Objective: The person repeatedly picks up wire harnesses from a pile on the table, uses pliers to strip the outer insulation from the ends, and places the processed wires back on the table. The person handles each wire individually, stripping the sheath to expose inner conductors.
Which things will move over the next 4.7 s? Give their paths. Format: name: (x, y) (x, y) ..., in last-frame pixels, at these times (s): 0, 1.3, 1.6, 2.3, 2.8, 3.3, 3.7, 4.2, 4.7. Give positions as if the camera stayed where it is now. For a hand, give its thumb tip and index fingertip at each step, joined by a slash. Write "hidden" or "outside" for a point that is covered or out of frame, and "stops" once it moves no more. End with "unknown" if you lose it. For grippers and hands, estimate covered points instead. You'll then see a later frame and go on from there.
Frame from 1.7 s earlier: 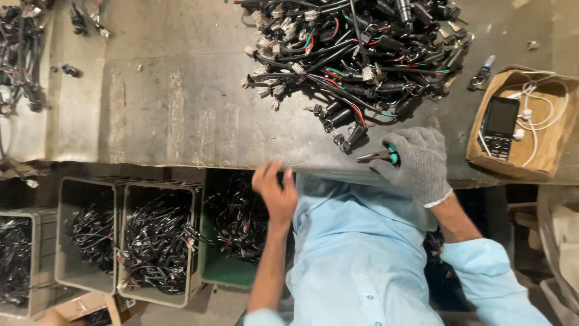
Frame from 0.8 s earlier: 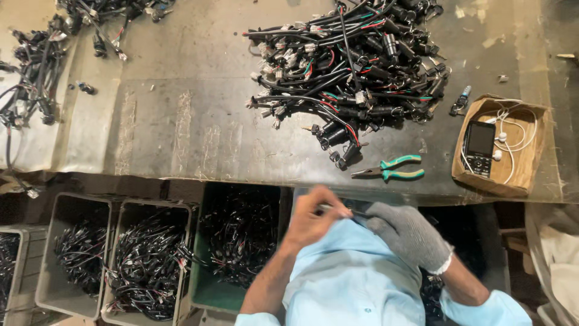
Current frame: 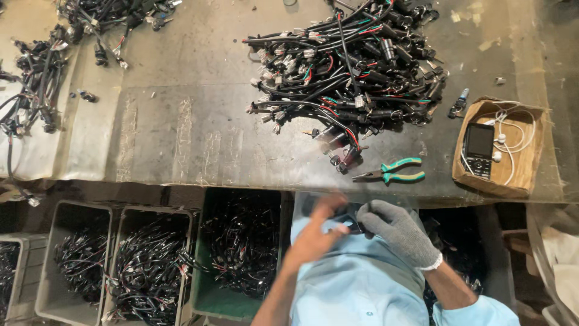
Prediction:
green-handled needle-nose pliers: (389, 172) (389, 172) (387, 175) (365, 223) (365, 229) (363, 229) (358, 225) (365, 230) (361, 221)
black ignition switch wire harness: (353, 224) (381, 184) (369, 170) (386, 190) (378, 182) (378, 182) (380, 181) (397, 209) (376, 184)
left hand: (346, 231)/(340, 204) (357, 223)/(357, 214) (335, 201)/(338, 196) (346, 225)/(344, 216) (346, 219)/(338, 207) (343, 220)/(338, 206) (344, 215)/(338, 200) (340, 224)/(345, 214) (343, 215)/(333, 205)
right hand: (362, 216)/(360, 222) (362, 215)/(365, 216) (375, 196)/(391, 166) (361, 226)/(358, 216) (357, 235)/(364, 226) (354, 234)/(363, 226) (350, 229)/(359, 215) (354, 232)/(351, 223) (346, 224)/(355, 212)

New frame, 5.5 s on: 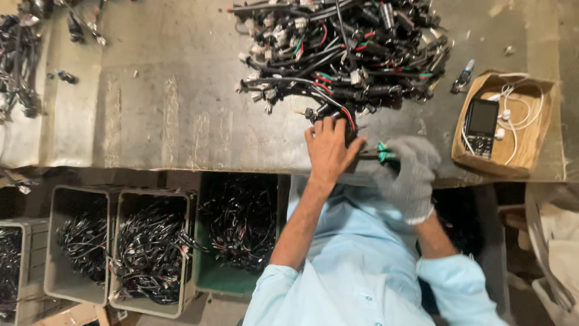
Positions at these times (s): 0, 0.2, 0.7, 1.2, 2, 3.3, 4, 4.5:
black ignition switch wire harness: (318, 91) (305, 117) (287, 147) (341, 141) (325, 202) (382, 170) (386, 184) (377, 164)
left hand: (362, 138)/(344, 123) (321, 157)/(318, 147) (301, 190)/(299, 177) (335, 194)/(336, 182) (301, 184)/(293, 186) (331, 204)/(334, 196) (336, 206)/(344, 197) (347, 207)/(348, 196)
right hand: (368, 166)/(389, 145) (358, 184)/(363, 166) (293, 173)/(292, 174) (342, 169)/(333, 173) (354, 209)/(350, 199) (353, 194)/(343, 193) (339, 211)/(339, 190) (353, 206)/(356, 193)

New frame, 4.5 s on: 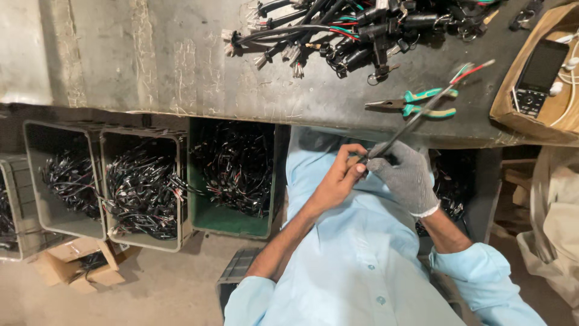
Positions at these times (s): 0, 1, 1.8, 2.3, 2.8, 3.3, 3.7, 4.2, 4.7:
green-handled needle-nose pliers: (410, 105) (393, 152) (368, 168) (373, 170) (367, 169) (362, 165) (371, 162) (400, 97) (408, 104)
black ignition switch wire harness: (412, 122) (410, 116) (401, 130) (393, 109) (394, 114) (403, 119) (320, 130) hidden hidden
black ignition switch wire harness: (304, 28) (304, 28) (304, 28) (304, 28) (304, 28) (304, 28) (304, 28) (304, 28) (312, 73)
left hand: (362, 165)/(364, 153) (357, 171)/(351, 154) (348, 175)/(351, 164) (349, 162)/(344, 148) (348, 165)/(344, 147) (348, 163)/(342, 149) (312, 169)/(291, 154) (278, 96)/(271, 81) (325, 86)/(333, 72)
right hand: (371, 165)/(374, 151) (371, 151)/(364, 151) (367, 171)/(362, 159) (364, 181)/(370, 169) (359, 177)/(370, 169) (354, 173)/(361, 161) (363, 172)/(365, 153) (381, 109)/(405, 86) (385, 129)/(412, 91)

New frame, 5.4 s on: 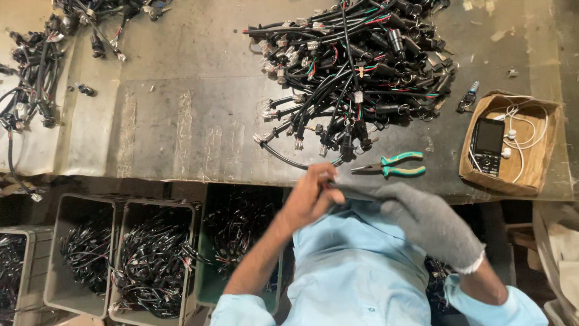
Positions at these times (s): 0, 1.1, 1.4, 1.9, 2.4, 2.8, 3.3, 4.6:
green-handled needle-nose pliers: (389, 167) (389, 167) (389, 167) (389, 167) (389, 167) (389, 167) (392, 211) (369, 231)
black ignition switch wire harness: (351, 188) (355, 200) (401, 192) (402, 181) (394, 175) (388, 167) (397, 187) (384, 181)
left hand: (341, 195)/(331, 175) (324, 202)/(322, 186) (353, 217)/(349, 212) (355, 217)/(356, 208) (362, 219)/(361, 209) (355, 201)/(359, 195) (357, 229)/(351, 212) (352, 227)/(343, 215)
right hand: (390, 208)/(385, 197) (373, 213)/(367, 213) (360, 216)/(357, 205) (361, 220)/(365, 211) (366, 215)/(365, 211) (369, 208)/(381, 194) (372, 210)/(364, 211) (363, 242)/(370, 231)

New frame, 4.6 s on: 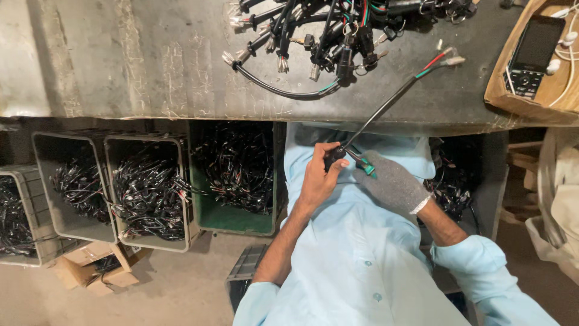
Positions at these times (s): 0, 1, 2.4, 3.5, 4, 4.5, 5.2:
green-handled needle-nose pliers: (364, 163) (362, 158) (393, 86) stops
black ignition switch wire harness: (291, 95) (291, 95) (351, 140) (335, 144) (369, 115) (400, 109) (409, 112)
left hand: (346, 161)/(336, 147) (336, 155)/(342, 148) (333, 149)/(331, 138) (333, 147)/(322, 140) (293, 121)/(276, 87) (352, 151)/(351, 140) (364, 148)/(367, 135)
right hand: (357, 176)/(365, 164) (353, 166)/(354, 154) (378, 135)/(376, 118) (355, 153)/(351, 139) (365, 136)/(359, 130) (362, 143)/(359, 130) (365, 146)/(367, 136)

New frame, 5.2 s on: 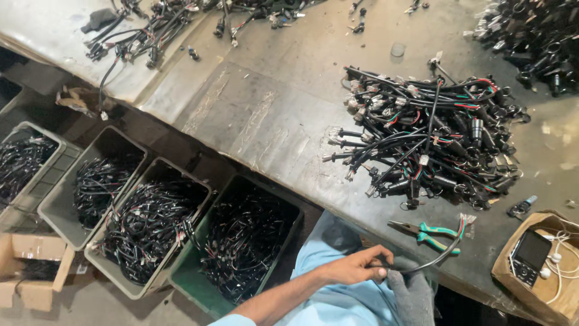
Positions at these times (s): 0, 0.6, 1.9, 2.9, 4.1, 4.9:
green-handled needle-nose pliers: (425, 234) (417, 245) (376, 290) (373, 280) (416, 233) (421, 232)
black ignition switch wire harness: (434, 261) (415, 231) (408, 260) (408, 258) hidden hidden
bunch of black wire harnesses: (434, 95) hidden hidden hidden (448, 105) (475, 85)
left hand: (388, 274)/(393, 264) (372, 244)/(377, 244) (365, 275)/(357, 258) (361, 268)/(359, 257) (427, 129)/(441, 86) (471, 91)/(499, 61)
right hand: (389, 273)/(392, 266) (411, 247)/(428, 235) (368, 294)/(377, 287) (365, 282)/(372, 272) (403, 234)/(425, 224) (414, 232)/(432, 222)

